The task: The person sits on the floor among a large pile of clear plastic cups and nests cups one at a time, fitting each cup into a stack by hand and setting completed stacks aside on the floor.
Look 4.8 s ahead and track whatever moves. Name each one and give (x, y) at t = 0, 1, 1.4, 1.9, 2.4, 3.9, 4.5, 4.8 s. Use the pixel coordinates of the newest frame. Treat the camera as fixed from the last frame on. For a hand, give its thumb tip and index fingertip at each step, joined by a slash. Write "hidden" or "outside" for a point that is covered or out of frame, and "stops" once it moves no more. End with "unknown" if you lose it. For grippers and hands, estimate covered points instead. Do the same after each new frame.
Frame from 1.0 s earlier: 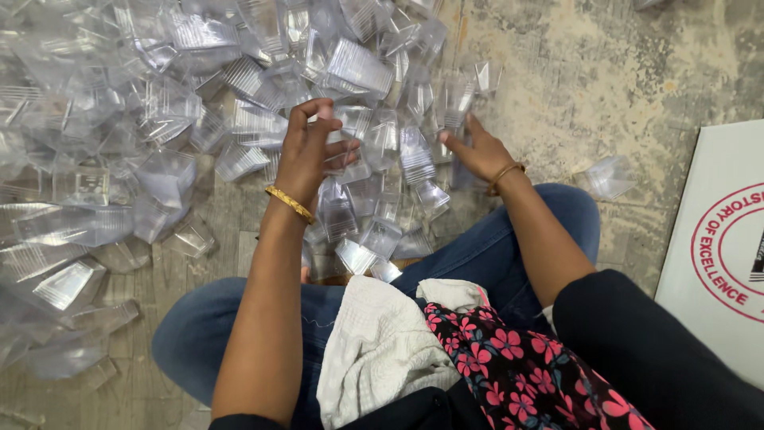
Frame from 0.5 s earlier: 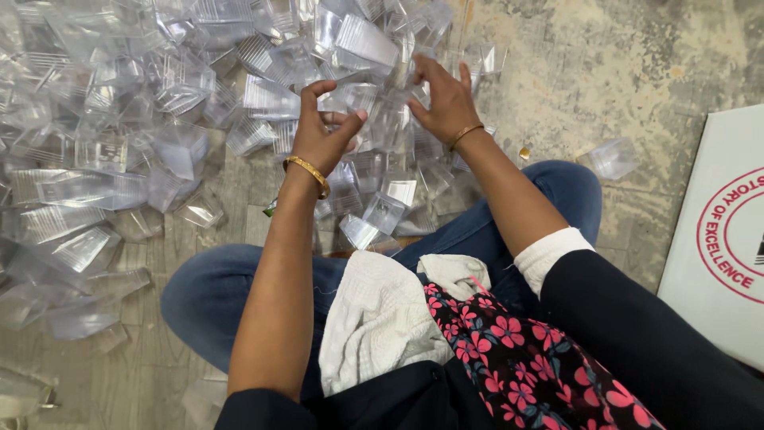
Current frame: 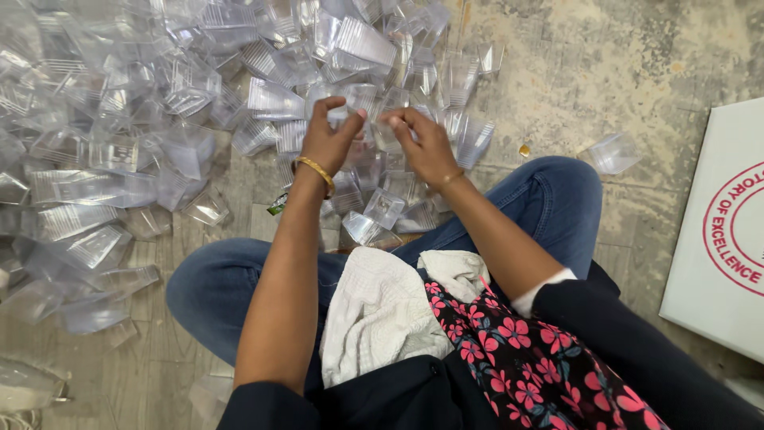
stack of clear plastic cups: (352, 122) (356, 150) (363, 164) (364, 159) (363, 156) (394, 159) (359, 114) (356, 114)
clear plastic cup: hidden (427, 132) (425, 132) (429, 135) (429, 128) (410, 142) hidden hidden
left hand: (368, 117)/(344, 100) (358, 127)/(361, 115) (372, 128)/(373, 127) (370, 135)/(373, 124) (361, 131)/(361, 117) (386, 148)/(408, 113) (345, 111)/(350, 71) (349, 111)/(343, 77)
right hand: (392, 135)/(382, 132) (420, 161)/(421, 150) (427, 159)/(429, 142) (466, 121)/(457, 112) (433, 157)/(420, 133) (422, 121)/(411, 94) (462, 153)/(373, 206) (456, 158)/(452, 143)

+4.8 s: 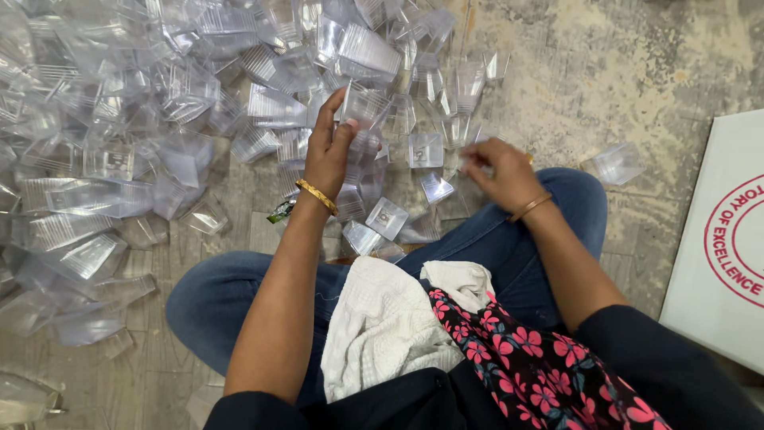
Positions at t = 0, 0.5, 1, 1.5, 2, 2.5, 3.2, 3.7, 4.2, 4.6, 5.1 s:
stack of clear plastic cups: (361, 125) (372, 134) (382, 177) (382, 164) (373, 157) (375, 178) stops
clear plastic cup: (460, 201) (448, 196) (408, 153) hidden hidden hidden hidden hidden hidden hidden hidden
clear plastic cup: (468, 84) (468, 84) (468, 84) (468, 84) (468, 84) (468, 84) (468, 84) (468, 84) (468, 84) (469, 81) (449, 107)
left hand: (354, 122)/(347, 87) (365, 135)/(365, 93) (390, 161)/(408, 128) (376, 132)/(379, 120) (363, 122)/(376, 114) (376, 138)/(388, 142) (381, 137)/(388, 136) (388, 149)/(382, 147) (387, 138)/(385, 144) (381, 134)/(377, 146) (390, 146)/(375, 138)
right hand: (461, 170)/(457, 154) (453, 188)/(451, 180) (446, 163)/(441, 150) (486, 149)/(494, 135) (464, 166)/(481, 115) (480, 174)/(488, 125) (478, 128)/(478, 119) (498, 126)/(500, 119) (458, 113)/(449, 109) (462, 112)/(451, 97) (454, 117)/(453, 106)

